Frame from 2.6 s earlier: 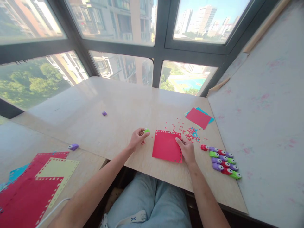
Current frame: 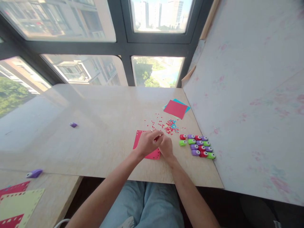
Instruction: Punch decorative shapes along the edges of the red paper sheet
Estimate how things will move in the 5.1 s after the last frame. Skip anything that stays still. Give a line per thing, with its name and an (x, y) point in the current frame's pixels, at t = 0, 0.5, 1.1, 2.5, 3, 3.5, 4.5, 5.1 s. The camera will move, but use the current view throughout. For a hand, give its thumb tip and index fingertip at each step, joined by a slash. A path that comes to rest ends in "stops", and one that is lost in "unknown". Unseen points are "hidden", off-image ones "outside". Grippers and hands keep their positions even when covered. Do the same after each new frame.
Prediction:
purple craft punch: (74, 125) (74, 125) hidden (127, 137) (130, 137) stops
left hand: (162, 136)/(163, 136) (93, 137)/(92, 133) (79, 129)/(73, 123) (129, 139)/(130, 135) (131, 139)/(132, 135) stops

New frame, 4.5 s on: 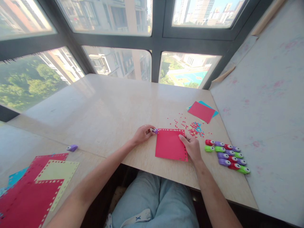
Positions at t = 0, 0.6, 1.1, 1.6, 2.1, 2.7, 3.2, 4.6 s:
left hand: (154, 133)/(155, 130) (154, 133)/(155, 130) (155, 133)/(156, 131) (155, 133)/(156, 130) (156, 134)/(156, 131) (154, 133)/(156, 130) (154, 134)/(157, 130) (148, 130)/(152, 128)

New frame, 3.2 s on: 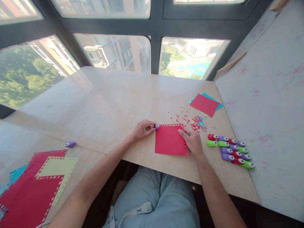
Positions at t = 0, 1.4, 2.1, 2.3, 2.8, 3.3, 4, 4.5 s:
left hand: (154, 129)/(157, 125) (148, 125)/(152, 123) (148, 122)/(147, 123) (150, 120)/(147, 126) (157, 123)/(150, 128) (158, 125)/(151, 128) stops

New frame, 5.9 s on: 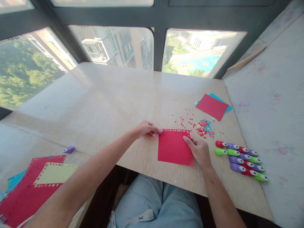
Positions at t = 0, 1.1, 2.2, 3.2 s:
purple craft punch: (160, 132) (154, 127) stops
left hand: (162, 130)/(155, 131) (157, 131)/(153, 128) stops

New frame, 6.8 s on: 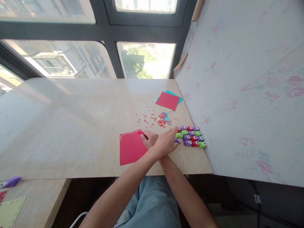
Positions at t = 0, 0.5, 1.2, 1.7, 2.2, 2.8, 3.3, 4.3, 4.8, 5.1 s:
red paper sheet with punched edges: hidden hidden (132, 144) (124, 144) (118, 149) (120, 149) (123, 146) (119, 149) (122, 146) (124, 144)
left hand: (178, 143)/(178, 129) (159, 154)/(164, 148) (120, 140)/(122, 138) (115, 138)/(117, 131) (106, 143)/(110, 140) (116, 146)/(119, 138) (112, 146)/(115, 143) (121, 148)/(112, 140) (117, 146)/(114, 146) (117, 137)/(115, 131)

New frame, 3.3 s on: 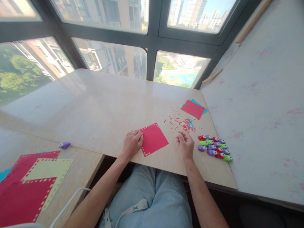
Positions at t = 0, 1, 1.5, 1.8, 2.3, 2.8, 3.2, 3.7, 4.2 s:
left hand: (142, 136)/(143, 135) (148, 140)/(141, 131) (147, 137)/(143, 137) (147, 130)/(145, 125) (153, 133)/(152, 128) (152, 134)/(154, 129) (151, 132)/(153, 129) (150, 131)/(152, 129) (120, 130)/(122, 128)
right hand: (180, 133)/(178, 132) (179, 134)/(178, 132) (180, 134)/(178, 133) (182, 136)/(180, 134) (194, 146)/(195, 144) (201, 148)/(209, 146) (201, 146)/(204, 144) (203, 149)/(208, 146) (200, 149)/(204, 147)

